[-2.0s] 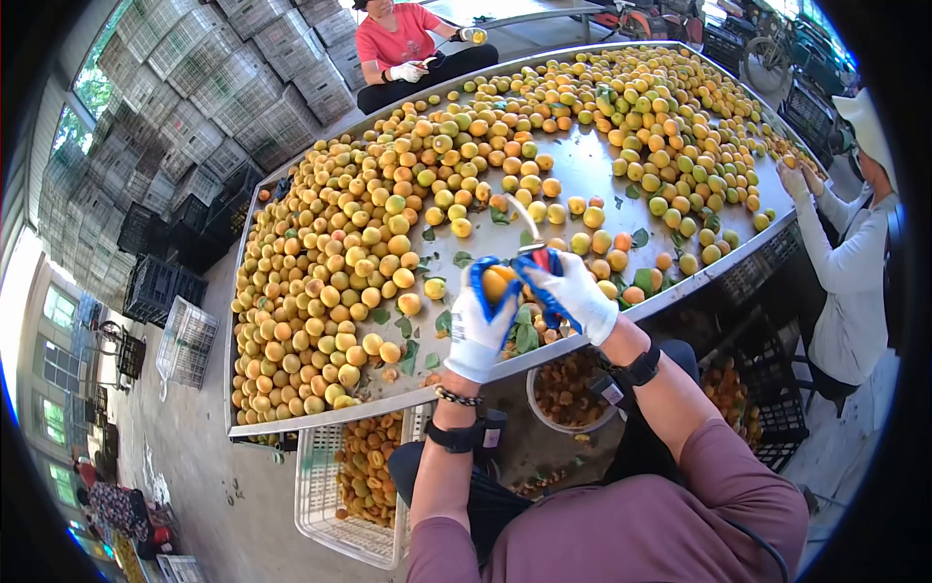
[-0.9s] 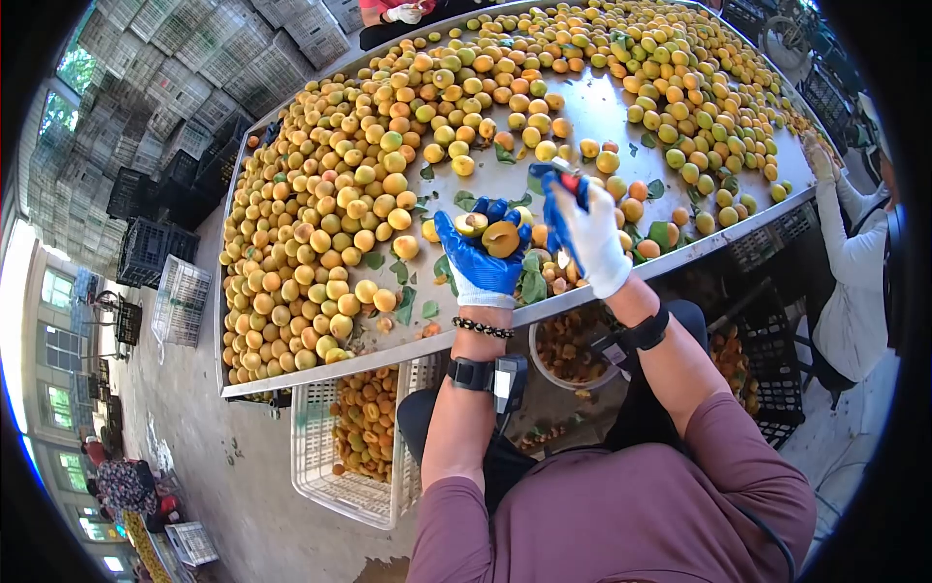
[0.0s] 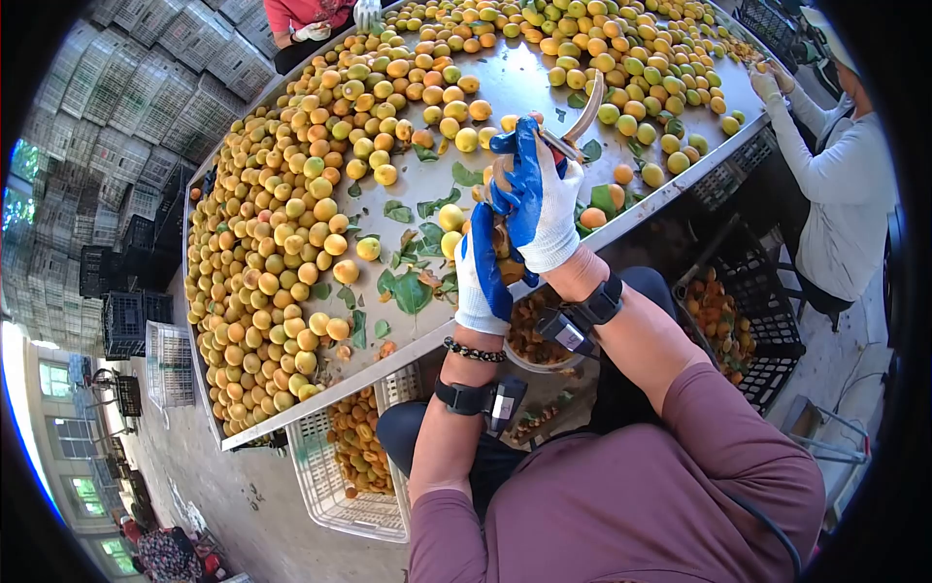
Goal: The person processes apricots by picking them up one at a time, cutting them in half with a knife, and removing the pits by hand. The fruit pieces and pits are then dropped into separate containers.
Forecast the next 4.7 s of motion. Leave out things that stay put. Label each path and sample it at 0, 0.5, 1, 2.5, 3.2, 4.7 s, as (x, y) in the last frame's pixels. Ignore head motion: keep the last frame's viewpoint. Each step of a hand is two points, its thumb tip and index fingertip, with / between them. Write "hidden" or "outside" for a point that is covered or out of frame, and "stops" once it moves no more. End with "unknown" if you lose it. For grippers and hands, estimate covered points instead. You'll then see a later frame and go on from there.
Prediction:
curved knife with red handle: (568, 141) (573, 136) (553, 137) (512, 199) (501, 201) (473, 259)
orange-yellow apricot: (505, 255) (500, 244) (500, 249) (459, 278) hidden hidden
orange apricot: (345, 271) (345, 271) (345, 271) (345, 271) hidden (441, 251)
left hand: (484, 214)/(500, 199) (487, 222)/(484, 208) (471, 216)/(481, 210) (431, 235)/(472, 250) (351, 288)/(312, 284) (447, 273)/(431, 229)
right hand: (529, 129)/(502, 140) (544, 121)/(517, 134) (527, 127)/(501, 147) (510, 223)/(520, 213) (516, 227)/(528, 204) (484, 287)/(486, 266)

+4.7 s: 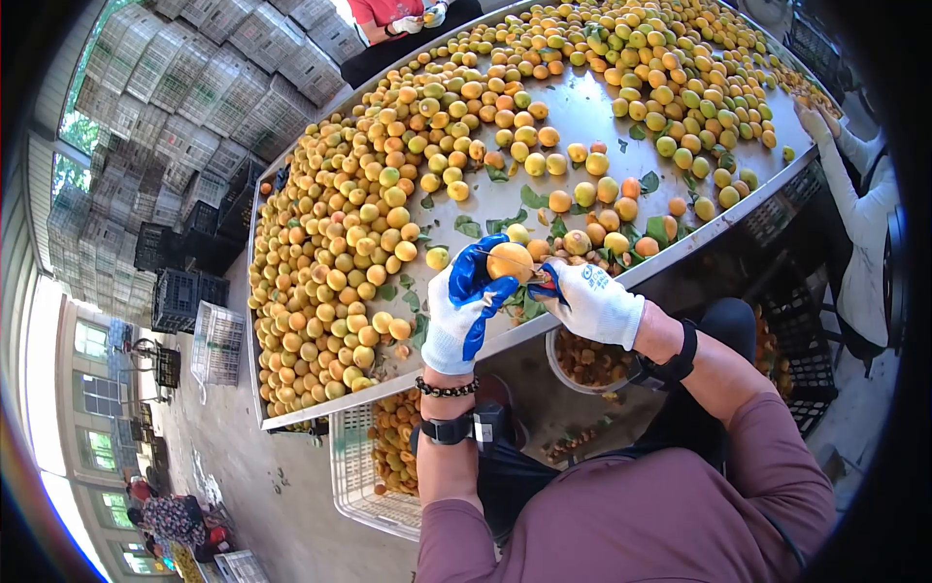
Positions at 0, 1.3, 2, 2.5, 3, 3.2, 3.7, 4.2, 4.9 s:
curved knife with red handle: (536, 274) (523, 275) (505, 292) (525, 253) (515, 250) (514, 255) (533, 206) (529, 213) (636, 171)
orange apricot: (510, 264) (492, 262) (484, 269) (455, 263) (499, 262) (498, 264) (510, 260) (517, 282) (559, 272)
left hand: (513, 283)/(502, 244) (501, 276)/(482, 243) (491, 281)/(457, 239) (444, 267)/(456, 251) (490, 265)/(501, 254) (492, 266)/(501, 255) (493, 274)/(508, 249) (521, 275)/(508, 239) (566, 272)/(566, 239)
right hand: (544, 300)/(547, 281) (531, 294)/(533, 275) (507, 311)/(503, 316) (518, 277)/(518, 256) (518, 278)/(508, 243) (514, 279)/(508, 248) (521, 228)/(523, 226) (515, 237)/(525, 237) (605, 165)/(578, 178)

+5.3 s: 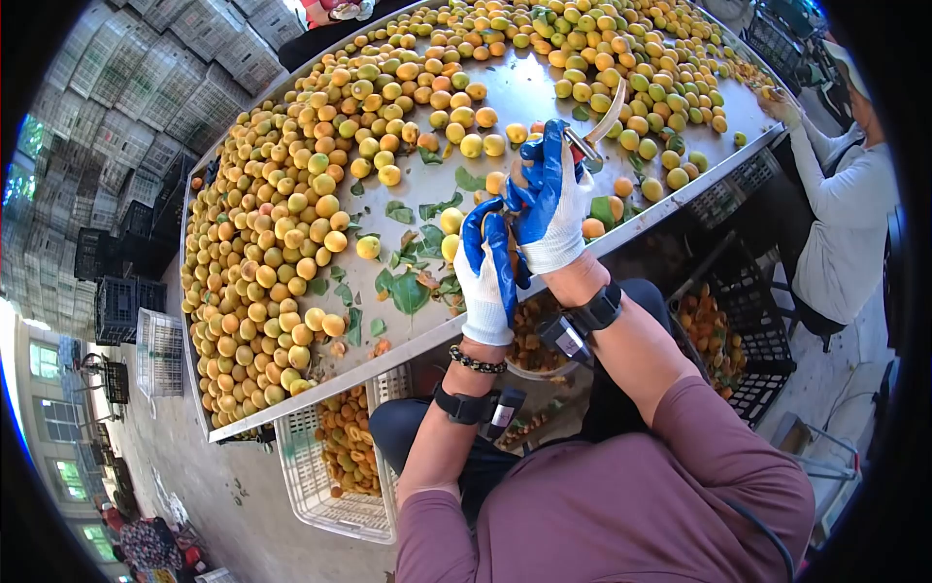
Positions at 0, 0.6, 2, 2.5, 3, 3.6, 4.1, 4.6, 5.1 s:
curved knife with red handle: (588, 144) (580, 138) (566, 133) (555, 133) (472, 190) (480, 205) (478, 221) (478, 210) (470, 233)
orange apricot: (507, 248) (501, 238) (507, 247) (430, 232) (457, 237) (458, 253) (462, 260) (470, 256) (438, 244)
left hand: (497, 220)/(502, 208) (473, 215)/(490, 207) (495, 227)/(495, 220) (399, 208)/(421, 204) (429, 215)/(443, 204) (430, 220)/(461, 218) (435, 221)/(466, 232) (447, 224)/(458, 225) (397, 222)/(435, 219)
right hand: (555, 134)/(535, 138) (557, 124)/(539, 147) (533, 123)/(532, 151) (525, 135)/(515, 161) (461, 217)/(465, 211) (479, 235)/(472, 214) (477, 254)/(479, 231) (471, 243)/(465, 225) (479, 246)/(489, 240)

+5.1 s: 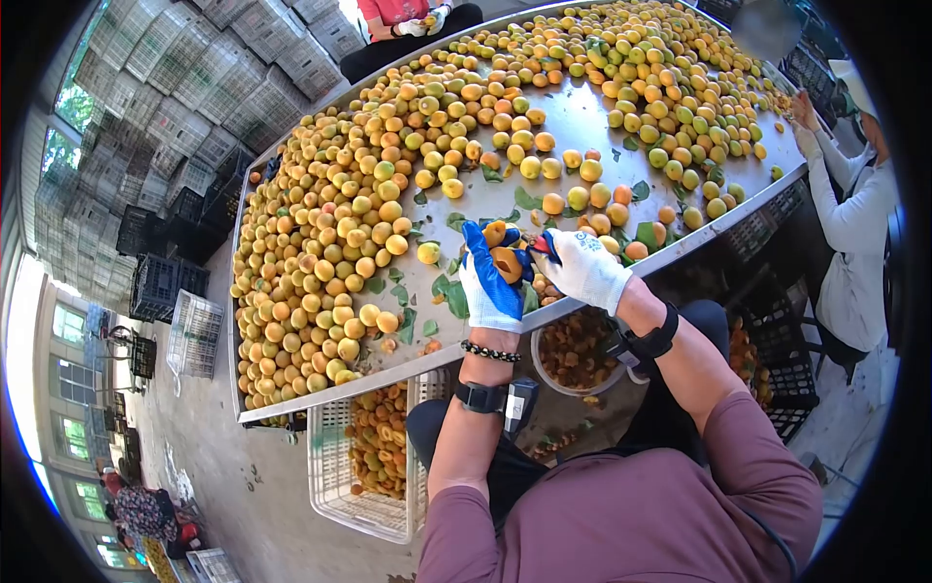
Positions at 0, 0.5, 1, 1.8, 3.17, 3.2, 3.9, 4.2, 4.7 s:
curved knife with red handle: (530, 243) (529, 245) (526, 252) (544, 250) (564, 205) (564, 205) (527, 225) (523, 230) (521, 230)
yellow apricot: (428, 254) (428, 254) (428, 254) (428, 254) (434, 251) (434, 251) (485, 187) (478, 192) (499, 212)
left hand: (466, 227)/(499, 228) (482, 224)/(493, 224) (476, 220)/(492, 225) (472, 231)/(492, 244) (435, 261)/(430, 236) (436, 260)/(431, 237) (476, 203)/(469, 174) (476, 207)/(468, 182) (502, 224)/(489, 203)
right hand: (537, 255)/(546, 251) (541, 262)/(544, 254) (535, 272)/(547, 264) (565, 256)/(567, 253) (566, 215)/(577, 206) (566, 215)/(577, 207) (533, 248)/(542, 241) (531, 255)/(534, 244) (525, 256)/(531, 248)

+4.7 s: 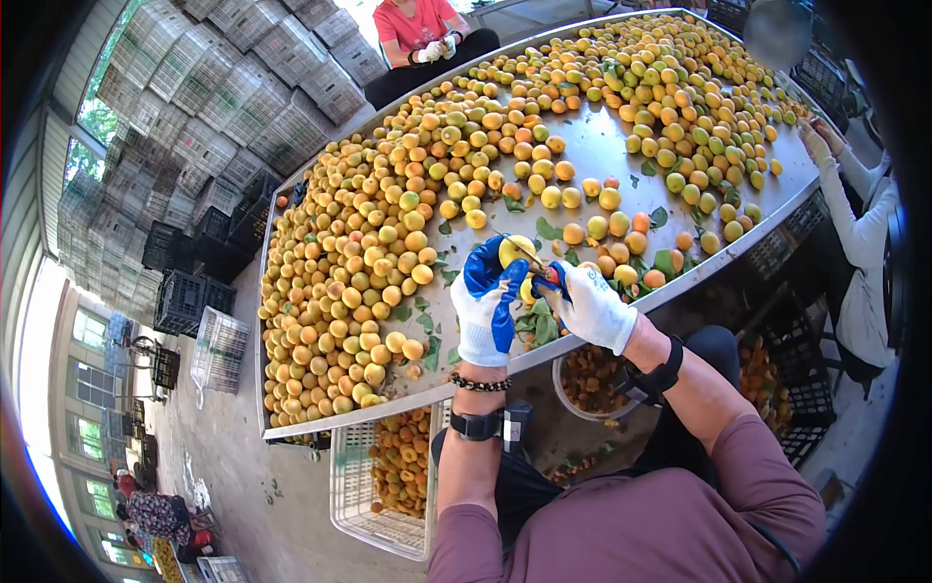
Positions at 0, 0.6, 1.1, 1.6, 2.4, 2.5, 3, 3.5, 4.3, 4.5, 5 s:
curved knife with red handle: (539, 267) (537, 275) (534, 274) (534, 275) (518, 282) (518, 282) (553, 239) (547, 248) (545, 237) (543, 238) (540, 243)
yellow apricot: (517, 254) (509, 250) (512, 254) (513, 253) (507, 264) (505, 264) (505, 263) (536, 287) (526, 275) (530, 281) (538, 289)
left hand: (520, 263)/(508, 242) (511, 255)/(511, 240) (493, 251)/(519, 244) (490, 246)/(526, 249) (494, 252)/(509, 259) (491, 254)/(509, 260) (514, 262)/(498, 249) (549, 292)/(535, 266) (490, 270)/(514, 258) (512, 276)/(524, 266) (542, 283)/(550, 268)
right hand: (542, 292)/(548, 284) (539, 297)/(544, 292) (536, 296)/(540, 284) (535, 300)/(543, 288) (516, 298)/(512, 310) (518, 297)/(518, 315) (538, 261)/(533, 263) (547, 272)/(538, 274) (546, 264)/(545, 257) (547, 268)/(544, 250) (546, 269)/(549, 250)

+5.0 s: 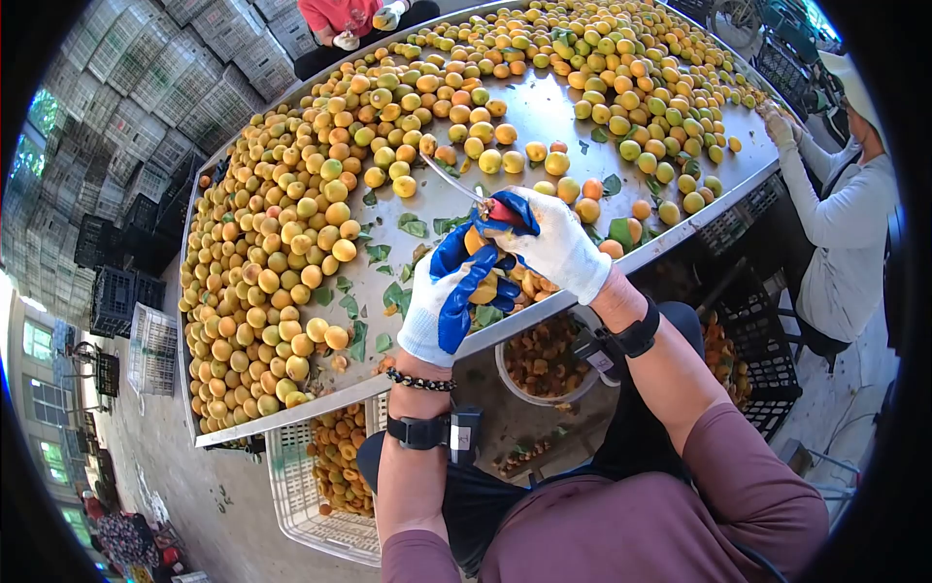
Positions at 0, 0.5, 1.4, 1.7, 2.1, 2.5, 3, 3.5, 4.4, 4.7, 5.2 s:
curved knife with red handle: (482, 203) (632, 153) (603, 180) (611, 161) (605, 164) (621, 165) (638, 169) (644, 159) (632, 173) (613, 171) (556, 187)
yellow apricot: (481, 259) (498, 255) (523, 266) (524, 268) (528, 271) (534, 263) (530, 237) (501, 239) (531, 267) (534, 267) (506, 252)
left hand: (486, 251)/(495, 233) (503, 243)/(507, 221) (526, 256)/(522, 232) (532, 262)/(528, 234) (540, 268)/(539, 243) (538, 251)/(553, 241) (540, 230)/(517, 198) (481, 221)/(511, 202) (521, 255)/(520, 228) (521, 254)/(526, 231) (482, 224)/(510, 224)
right hand: (491, 234)/(494, 211) (602, 143)/(568, 155) (564, 183)/(546, 156) (582, 148)/(563, 163) (574, 149)/(567, 170) (589, 144)/(586, 163) (613, 143)/(594, 161) (621, 137)/(590, 145) (603, 148)/(578, 170) (593, 149)/(589, 170) (526, 208)/(530, 204)

